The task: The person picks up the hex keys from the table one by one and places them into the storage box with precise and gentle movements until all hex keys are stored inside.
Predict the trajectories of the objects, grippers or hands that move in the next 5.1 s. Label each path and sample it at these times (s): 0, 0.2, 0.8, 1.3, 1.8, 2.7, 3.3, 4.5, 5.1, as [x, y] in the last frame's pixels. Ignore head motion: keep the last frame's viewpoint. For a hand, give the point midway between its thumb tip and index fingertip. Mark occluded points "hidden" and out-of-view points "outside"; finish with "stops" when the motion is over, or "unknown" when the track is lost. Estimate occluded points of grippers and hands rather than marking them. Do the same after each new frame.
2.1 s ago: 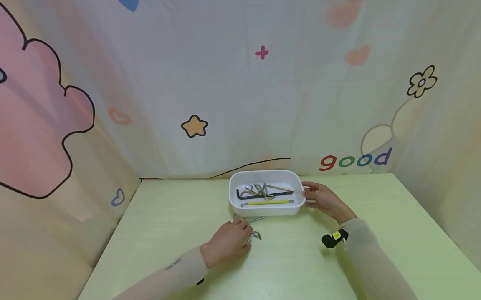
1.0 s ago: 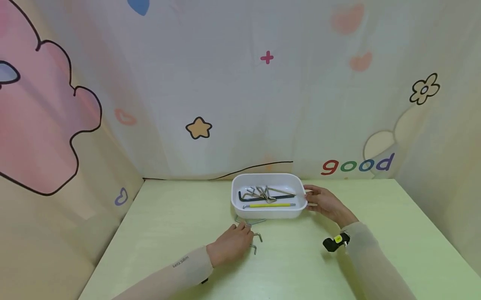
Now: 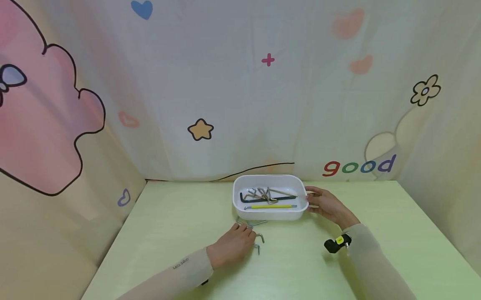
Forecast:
small silver hex key: [256, 246] [256, 244] [255, 237] [252, 224] [252, 208] [254, 188] [256, 180] [259, 182] [259, 184]
left hand: [250, 236] [251, 233] [249, 229] [247, 218] [247, 204] [250, 187] [254, 180] stops

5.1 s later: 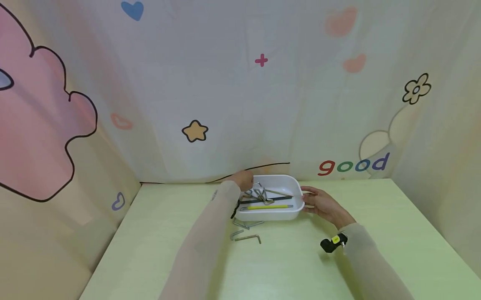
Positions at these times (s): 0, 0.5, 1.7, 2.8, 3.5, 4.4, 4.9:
left hand: [251, 182] [251, 180] [252, 187] [248, 211] [249, 225] [251, 232] [250, 234]

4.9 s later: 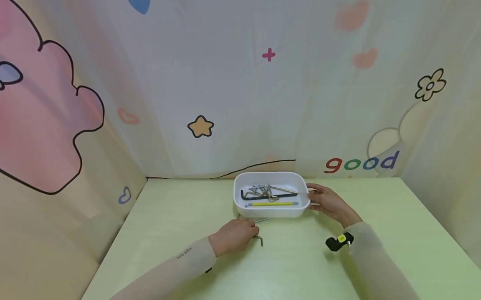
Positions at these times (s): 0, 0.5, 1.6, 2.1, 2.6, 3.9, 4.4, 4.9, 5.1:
bronze-toned hex key: [257, 238] [255, 242] [258, 234] [257, 226] [255, 215] [259, 193] [260, 187] [260, 184] [261, 183]
left hand: [254, 231] [251, 234] [252, 227] [251, 219] [250, 209] [254, 191] [256, 185] stops

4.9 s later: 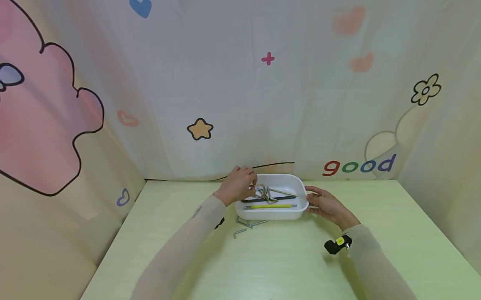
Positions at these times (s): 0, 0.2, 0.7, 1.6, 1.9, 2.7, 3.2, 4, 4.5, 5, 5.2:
left hand: [255, 184] [256, 184] [262, 183] [263, 182] [262, 182] [260, 190] [259, 203] [247, 216] [244, 217] [240, 221] [238, 222]

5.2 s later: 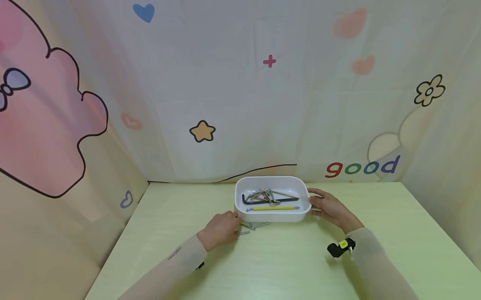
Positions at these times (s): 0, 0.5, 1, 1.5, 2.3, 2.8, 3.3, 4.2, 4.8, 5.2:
small silver hex key: [243, 233] [244, 234] [243, 235] [240, 234] [239, 228] [242, 213] [247, 202] [257, 190] [262, 184] [263, 184]
left hand: [241, 223] [241, 226] [238, 230] [236, 230] [237, 224] [237, 212] [243, 202] [256, 189] [259, 187] [261, 186]

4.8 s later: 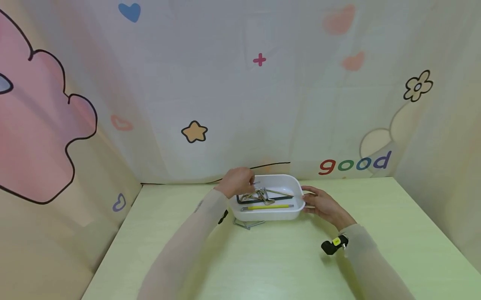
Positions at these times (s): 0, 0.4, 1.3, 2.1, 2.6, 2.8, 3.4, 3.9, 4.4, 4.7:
left hand: [253, 186] [255, 185] [252, 184] [252, 189] [251, 196] [250, 202] [250, 220] [248, 224] [246, 225] [242, 230]

